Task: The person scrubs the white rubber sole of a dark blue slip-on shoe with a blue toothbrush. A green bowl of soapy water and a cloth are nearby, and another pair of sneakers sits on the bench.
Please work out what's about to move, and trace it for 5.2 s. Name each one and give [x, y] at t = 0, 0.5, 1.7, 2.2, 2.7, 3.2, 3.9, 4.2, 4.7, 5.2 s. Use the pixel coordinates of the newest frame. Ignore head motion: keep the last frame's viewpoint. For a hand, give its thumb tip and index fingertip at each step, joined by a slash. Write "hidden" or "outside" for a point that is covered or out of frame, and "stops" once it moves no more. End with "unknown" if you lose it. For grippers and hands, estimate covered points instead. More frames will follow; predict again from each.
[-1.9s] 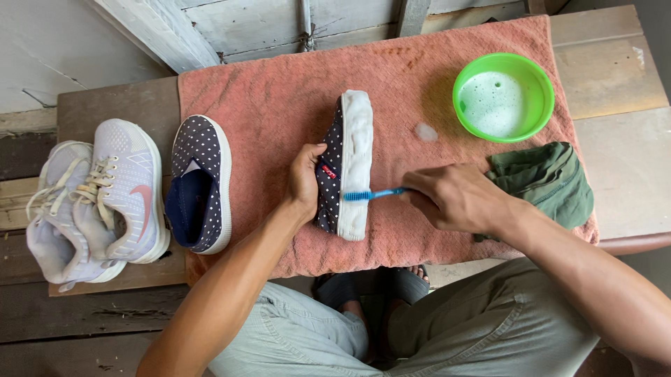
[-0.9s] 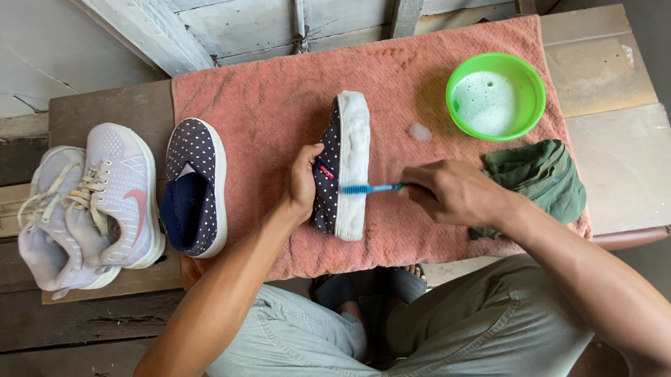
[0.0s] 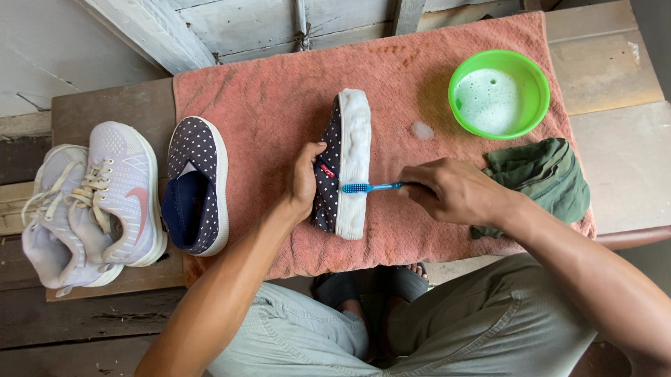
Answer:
blue toothbrush: [384, 186] [386, 170] [384, 197] [386, 193] [389, 177] [383, 195] [390, 171] [389, 171] [383, 208] [391, 179]
right hand: [407, 189]/[406, 191] [412, 176]/[410, 182] [408, 199]/[413, 205] [410, 196]/[415, 203] [412, 181]/[411, 190] [405, 195]/[405, 204] [414, 179]/[418, 184] [410, 180]/[419, 181] [403, 207]/[407, 210] [413, 187]/[414, 187]

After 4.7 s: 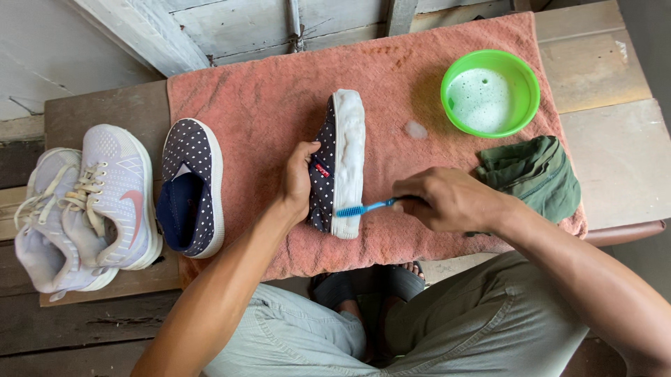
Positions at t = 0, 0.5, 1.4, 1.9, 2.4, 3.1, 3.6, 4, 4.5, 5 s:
navy polka-dot slip-on shoe: [338, 164] [338, 163] [338, 163] [339, 163] [339, 166] [340, 164] [335, 157] [335, 158] [339, 160] [329, 151]
blue toothbrush: [379, 205] [387, 177] [383, 175] [377, 210] [382, 195] [382, 193] [387, 182] [381, 197] [386, 178] [383, 189]
left hand: [327, 137]/[318, 155] [321, 136]/[313, 154] [322, 137]/[316, 153] [323, 137]/[313, 154] [320, 139]/[312, 154] [316, 141]/[319, 152] [308, 139]/[313, 146] [311, 140]/[314, 149] [313, 140]/[318, 149] [304, 136]/[307, 141]
right hand: [399, 204]/[403, 208] [408, 185]/[410, 185] [405, 182]/[407, 182] [399, 205]/[396, 213] [404, 196]/[406, 205] [404, 197]/[408, 198] [406, 188]/[416, 189] [403, 196]/[399, 204] [408, 183]/[407, 183] [405, 191]/[405, 191]

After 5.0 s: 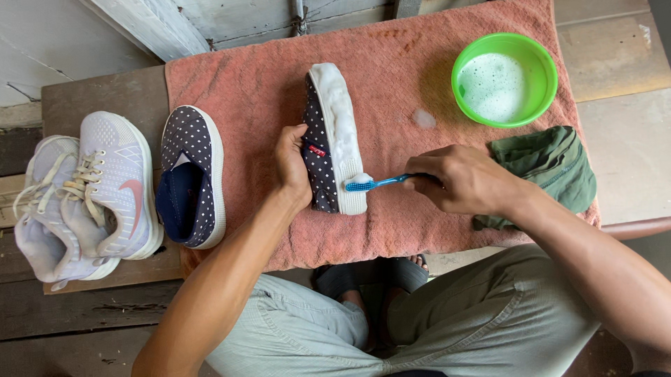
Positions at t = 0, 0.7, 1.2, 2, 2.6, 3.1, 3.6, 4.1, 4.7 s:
navy polka-dot slip-on shoe: [332, 141] [343, 154] stops
blue toothbrush: [388, 181] [386, 189] [389, 176] [380, 203] [387, 205] [402, 206] [388, 194] [390, 187] [389, 193]
left hand: [306, 125]/[309, 130] [322, 131]/[323, 144] [322, 131]/[321, 144] [321, 129]/[317, 144] [322, 129]/[318, 144] [318, 128]/[319, 142] stops
right hand: [411, 183]/[410, 183] [410, 188]/[412, 197] [410, 176]/[410, 180] [398, 201]/[415, 205] [410, 199]/[425, 218] [428, 201]/[450, 214] [404, 193]/[415, 203] [413, 181]/[412, 190] [412, 188]/[412, 194]

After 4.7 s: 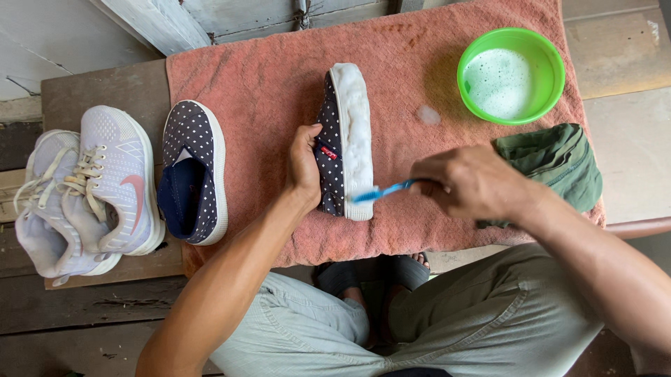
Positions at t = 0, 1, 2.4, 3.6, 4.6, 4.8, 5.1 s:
navy polka-dot slip-on shoe: [344, 143] [344, 140] [344, 141] [350, 160] [353, 168] stops
blue toothbrush: [393, 188] [390, 196] [390, 200] [389, 181] [405, 160] [394, 181] [394, 179]
left hand: [322, 118]/[320, 134] [326, 115]/[321, 136] [319, 120]/[314, 136] [342, 131]/[329, 147] [354, 139]/[339, 156] stops
right hand: [416, 184]/[416, 189] [415, 193]/[420, 193] [411, 197]/[420, 199] [411, 182]/[410, 183] [430, 162]/[424, 159] [415, 178]/[410, 178] [415, 177]/[415, 179]

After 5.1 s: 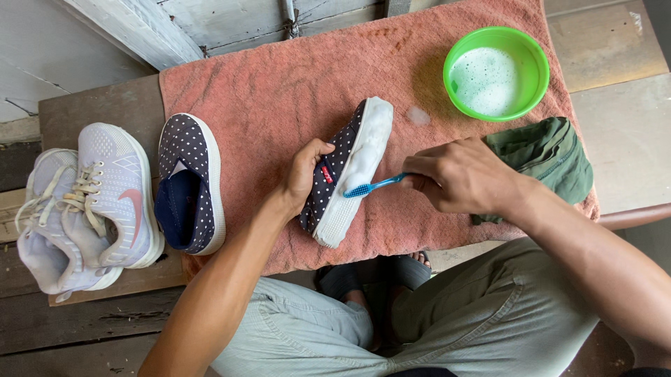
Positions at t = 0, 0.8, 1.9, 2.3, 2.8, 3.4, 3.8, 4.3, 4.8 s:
navy polka-dot slip-on shoe: [345, 173] [344, 172] [345, 172] [344, 173] [345, 172] [345, 167] [345, 167] [345, 166] [341, 159]
blue toothbrush: [386, 182] [397, 162] [414, 139] [400, 153] [403, 145] [392, 159] [398, 141] [385, 166] [382, 175]
left hand: [341, 145]/[330, 161] [346, 143]/[330, 162] [331, 145]/[337, 158] [345, 143]/[329, 159] [341, 142]/[327, 161] [329, 135]/[327, 152] [324, 134]/[319, 151] [324, 133]/[322, 149] [313, 133]/[315, 148]
right hand: [406, 179]/[406, 181] [417, 162]/[418, 160] [437, 147]/[445, 152] [422, 155]/[423, 154] [418, 156]/[413, 152] [417, 162]/[413, 160] [421, 149]/[424, 149] [411, 169]/[406, 168] [405, 175]/[397, 174]

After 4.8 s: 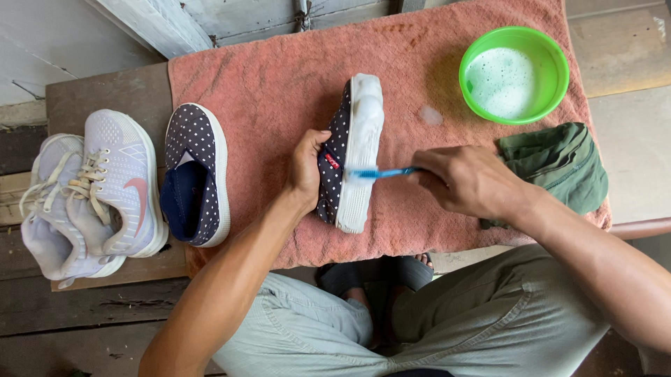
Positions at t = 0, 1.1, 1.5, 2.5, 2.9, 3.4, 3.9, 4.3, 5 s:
blue toothbrush: [392, 173] [396, 167] [388, 194] [379, 212] [384, 209] [381, 218] [392, 200] [399, 184] [389, 194]
right hand: [416, 174]/[407, 173] [422, 171]/[415, 173] [410, 196]/[411, 199] [401, 214]/[405, 210] [404, 210]/[413, 208] [403, 216]/[412, 216] [413, 199]/[421, 192] [417, 192]/[421, 186] [409, 196]/[409, 191]

